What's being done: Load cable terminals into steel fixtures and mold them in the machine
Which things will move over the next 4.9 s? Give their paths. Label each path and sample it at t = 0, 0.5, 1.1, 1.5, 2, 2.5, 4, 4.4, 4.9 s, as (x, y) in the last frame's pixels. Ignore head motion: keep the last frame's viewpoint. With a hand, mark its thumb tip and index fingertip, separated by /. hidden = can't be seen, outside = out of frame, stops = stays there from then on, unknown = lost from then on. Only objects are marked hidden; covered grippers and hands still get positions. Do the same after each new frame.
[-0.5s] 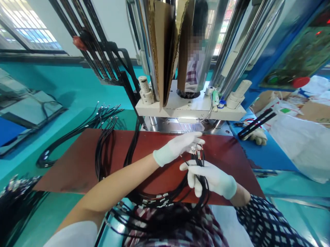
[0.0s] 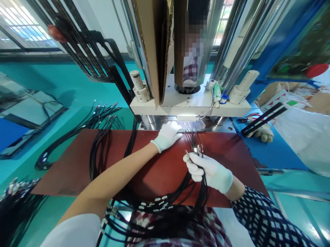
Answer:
black cable bundle with bare metal terminals: (157, 226) (158, 222) (151, 214) (148, 213) (151, 209) (151, 207) (149, 208) (149, 208) (150, 211)
slotted steel fixture bar: (180, 132) (166, 141) (182, 148) (185, 145) (183, 150) (184, 150) (186, 151) (185, 150) (183, 148)
left hand: (181, 133)/(177, 130) (158, 144)/(159, 153) (184, 140)/(181, 154) (186, 145)/(182, 155) (183, 144)/(183, 157) (183, 145)/(182, 159) (188, 152)/(182, 161) (187, 150)/(180, 159) (184, 146)/(182, 159)
right hand: (190, 154)/(184, 161) (206, 152)/(206, 164) (177, 167)/(178, 176) (175, 169)/(179, 177) (193, 168)/(187, 171) (181, 168)/(188, 180) (179, 168)/(187, 182) (180, 169)/(182, 171) (191, 163)/(188, 162)

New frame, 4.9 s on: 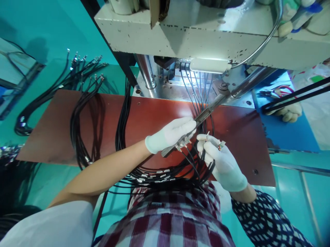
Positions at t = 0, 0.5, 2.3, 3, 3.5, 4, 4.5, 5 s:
black cable bundle with bare metal terminals: (152, 188) (152, 186) (165, 197) (160, 189) (157, 188) stops
slotted steel fixture bar: (195, 123) (198, 127) (200, 133) (195, 128) (191, 127) (190, 127) (193, 131) (192, 132)
left hand: (197, 121)/(191, 137) (199, 124)/(193, 139) (205, 129)/(194, 141) (198, 130)/(186, 137) (195, 125)/(189, 136) (194, 126)/(190, 137) (195, 130)/(189, 141) (197, 134)/(187, 140)
right hand: (202, 141)/(197, 139) (194, 141)/(195, 148) (232, 125)/(223, 135) (199, 133)/(205, 143) (207, 141)/(211, 131) (218, 136)/(211, 135) (203, 133)/(208, 147) (205, 136)/(203, 136)

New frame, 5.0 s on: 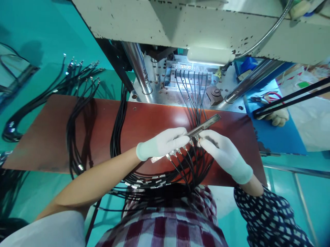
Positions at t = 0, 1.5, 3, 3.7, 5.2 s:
black cable bundle with bare metal terminals: (150, 194) (149, 195) (147, 197) (147, 196) (135, 199)
right hand: (199, 141)/(197, 141) (201, 134)/(201, 147) (207, 134)/(211, 147) (210, 139)/(210, 144) (187, 148)/(190, 154)

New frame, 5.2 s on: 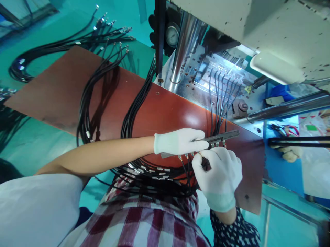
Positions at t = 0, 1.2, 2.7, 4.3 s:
black cable bundle with bare metal terminals: (139, 185) (137, 187) (138, 185) (155, 178)
slotted steel fixture bar: (201, 143) (200, 144) (199, 144) (221, 156)
left hand: (211, 146)/(194, 147) (212, 145)/(195, 147) (210, 144)/(196, 148) (233, 98)/(238, 102)
right hand: (201, 152)/(202, 158) (197, 156)/(198, 158) (186, 162)/(183, 167) (251, 171)/(243, 165)

